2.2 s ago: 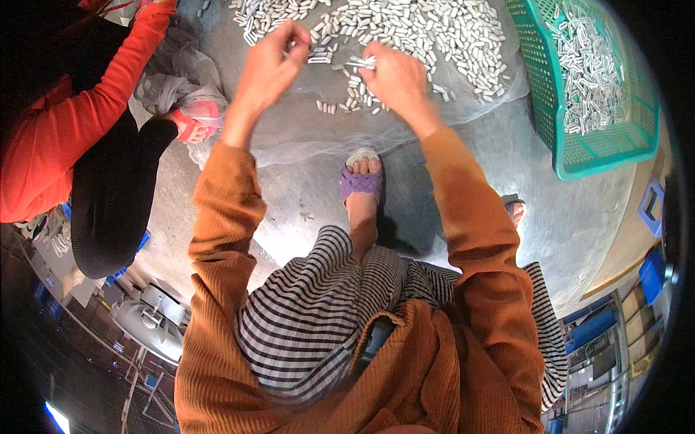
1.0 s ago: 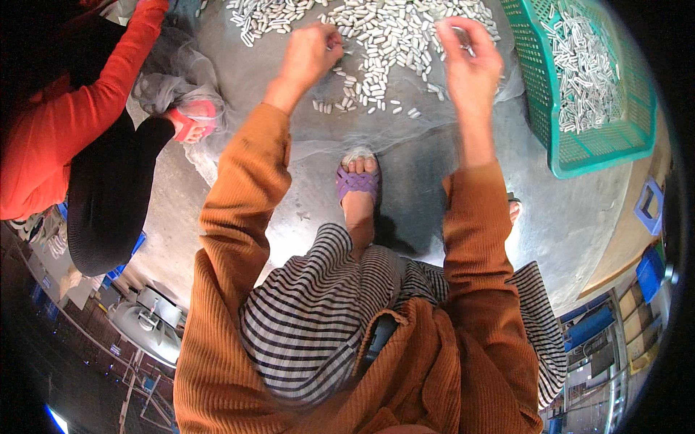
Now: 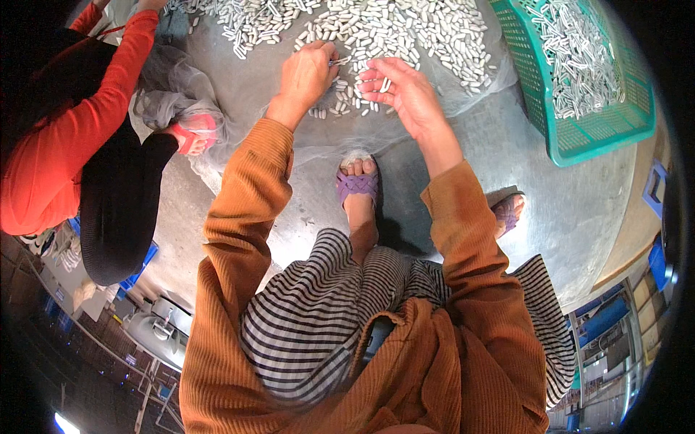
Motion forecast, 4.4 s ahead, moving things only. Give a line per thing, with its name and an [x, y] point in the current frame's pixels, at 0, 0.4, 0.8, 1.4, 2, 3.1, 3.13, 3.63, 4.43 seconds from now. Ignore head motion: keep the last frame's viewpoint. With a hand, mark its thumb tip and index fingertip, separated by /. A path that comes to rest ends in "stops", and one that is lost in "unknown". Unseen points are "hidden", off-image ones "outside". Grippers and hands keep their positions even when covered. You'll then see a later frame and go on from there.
green plastic basket: [577, 72] [577, 72] [577, 72] [577, 72] [588, 47] [587, 58] [587, 58] [587, 60] [584, 63]
bunch of silver metal clips: [384, 85] [378, 91] [596, 90] hidden hidden hidden hidden hidden hidden
bunch of silver metal clips: [336, 62] [362, 66] hidden hidden hidden hidden hidden hidden hidden
left hand: [335, 67]/[331, 57] [367, 70]/[363, 48] outside [335, 83]/[361, 66] outside [385, 72]/[399, 47] [379, 80]/[393, 53] [434, 20]/outside [427, 17]/outside
right hand: [378, 62]/[369, 66] [394, 48]/[362, 58] [609, 69]/[591, 58] [544, 93]/[538, 36] [551, 71]/[534, 15] [557, 90]/[546, 44] [557, 89]/[547, 43] [554, 87]/[545, 42] [552, 81]/[544, 38]

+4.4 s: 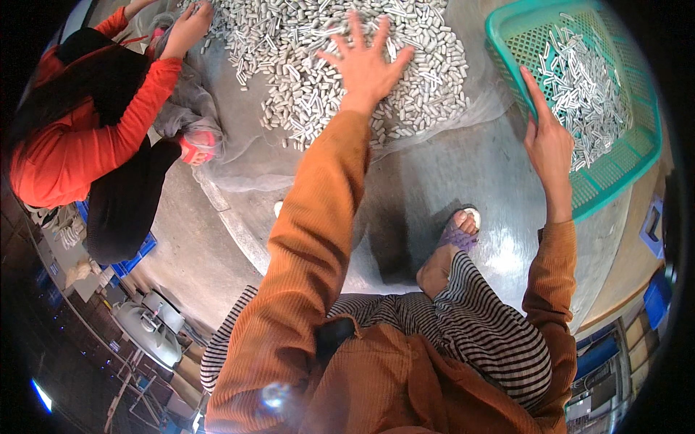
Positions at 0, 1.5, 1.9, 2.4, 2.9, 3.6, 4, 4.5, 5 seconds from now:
green plastic basket: [578, 100] [581, 123] stops
bunch of silver metal clips: hidden hidden hidden [483, 93] [468, 97] [498, 109] [481, 95] hidden hidden
bunch of silver metal clips: hidden hidden hidden [422, 37] [389, 46] [398, 59] [388, 64] [355, 53] [323, 46]
left hand: [413, 53]/[385, 19] [391, 17]/[393, 10] [403, 1]/outside [421, 42]/[420, 39] [397, 41]/[403, 35] [404, 62]/[396, 58] [405, 65]/[401, 67] [403, 47]/[388, 39] [352, 46]/[338, 46]
right hand: [536, 120]/[527, 73] [515, 113]/[507, 84] [441, 63]/[441, 56] [469, 94]/[476, 91] [458, 99]/[467, 97] [508, 113]/[487, 92] [460, 90]/[452, 93] [419, 70]/[418, 72] [426, 79]/[422, 71]

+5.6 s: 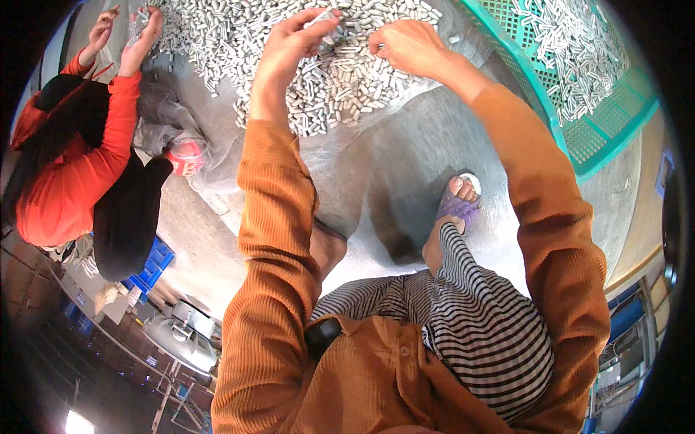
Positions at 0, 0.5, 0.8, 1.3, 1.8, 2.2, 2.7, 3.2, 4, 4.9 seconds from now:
bunch of silver metal clips: hidden [389, 17] [402, 6] [396, 23] [388, 44] [393, 54] [392, 48] [391, 41] [428, 101] [437, 85]
bunch of silver metal clips: [327, 27] [306, 32] [333, 41] [313, 22] [264, 47] [248, 39] [260, 25] [288, 31] [278, 49] [295, 48]
left hand: [333, 19]/[336, 13] [291, 22]/[315, 17] [352, 43]/[341, 37] [325, 17]/[324, 16] [250, 32]/[256, 25] [271, 30]/[268, 36] [281, 26]/[272, 22] [306, 31]/[290, 26] [287, 38]/[284, 39] [310, 50]/[292, 44]
right hand: [379, 48]/[380, 44] [394, 20]/[397, 14] [380, 18]/[383, 16] [380, 39]/[384, 31] [388, 44]/[387, 46] [370, 69]/[383, 69] [378, 48]/[375, 43] [377, 51]/[381, 58] [408, 127]/[415, 123] [419, 99]/[427, 91]

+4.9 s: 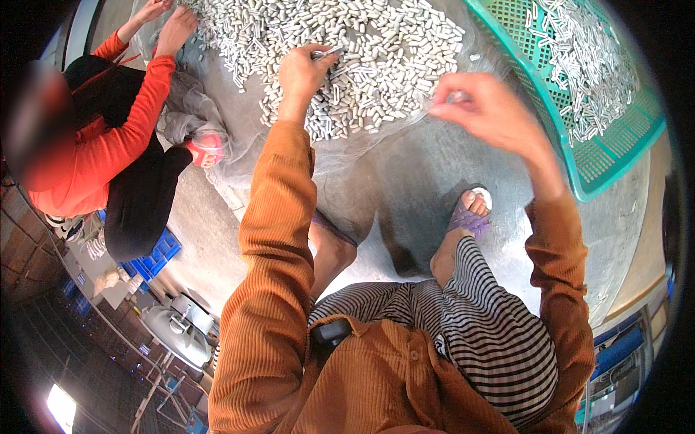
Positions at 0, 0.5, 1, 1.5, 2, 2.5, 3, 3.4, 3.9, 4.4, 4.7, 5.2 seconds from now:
bunch of silver metal clips: hidden hidden hidden [370, 70] [393, 64] [382, 66] [379, 48] [377, 34] [369, 48] [359, 63] [362, 65] [366, 67]
bunch of silver metal clips: hidden hidden hidden hidden [318, 72] [322, 62] [271, 61] [259, 71] [291, 50] [256, 59] hidden hidden
left hand: [339, 57]/[322, 49] [551, 45]/outside [282, 80]/[293, 60] [324, 49]/[324, 33] [320, 71]/[323, 63] [327, 64]/[326, 67] [277, 60]/[285, 63] [257, 62]/[268, 49] [303, 50]/[299, 54] [265, 55]/[264, 61] [296, 56]/[277, 52] [294, 51]/[289, 54]

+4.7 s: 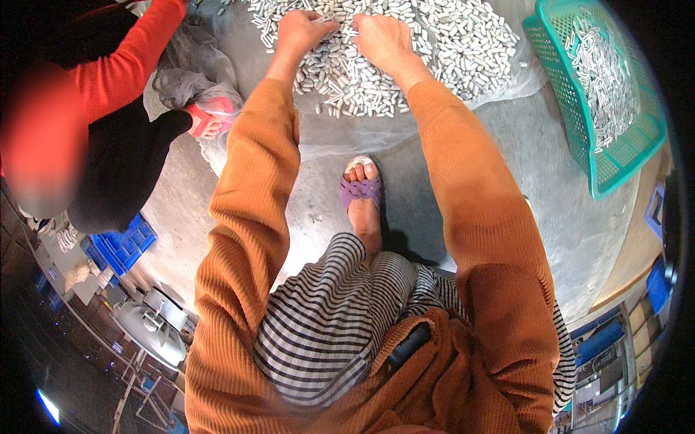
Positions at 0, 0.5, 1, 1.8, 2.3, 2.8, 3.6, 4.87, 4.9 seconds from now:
bunch of silver metal clips: [426, 45] [429, 48] [458, 75] [464, 71] [437, 77] hidden hidden hidden hidden
bunch of silver metal clips: hidden hidden hidden [318, 19] [334, 72] [312, 99] [304, 101] [302, 79] [305, 86]
left hand: [334, 26]/[306, 20] [337, 19]/[326, 22] [353, 19]/[343, 16] [317, 3]/[320, 5] [345, 71]/[348, 62] [326, 104]/[312, 99] [289, 81]/[309, 76] [320, 81]/[313, 79] [320, 93]/[311, 90]
right hand: [353, 37]/[357, 31] [409, 48]/[405, 44] [451, 54]/[442, 60] [440, 66]/[438, 65] [422, 69]/[418, 73] [361, 107]/[380, 108] [439, 76]/[442, 73] [353, 54]/[347, 43] [352, 56]/[346, 44]

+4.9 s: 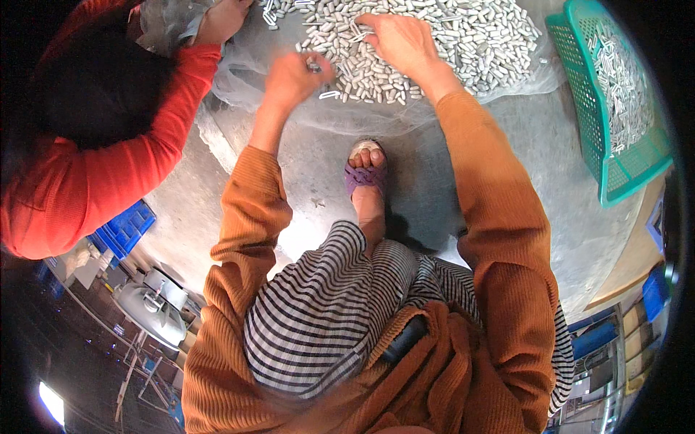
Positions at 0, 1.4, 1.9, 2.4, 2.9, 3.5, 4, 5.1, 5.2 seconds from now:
bunch of silver metal clips: hidden [360, 65] [451, 77] [394, 87] [635, 106] hidden hidden hidden hidden
bunch of silver metal clips: [314, 65] [324, 93] [321, 96] [397, 89] hidden hidden hidden hidden hidden
few silver metal clips: hidden hidden hidden hidden hidden [414, 12] [491, 67] [600, 100] hidden
left hand: [330, 73]/[320, 69] [332, 98]/[327, 89] [325, 102]/[322, 92] [407, 98]/[419, 76] [451, 5]/outside [419, 1]/[417, 1] [475, 75]/[493, 56] [515, 11]/outside [541, 33]/[565, 8]
right hand: [366, 36]/[360, 23] [364, 67]/[369, 62] [463, 57]/[443, 54] [424, 50]/[391, 54] unknown

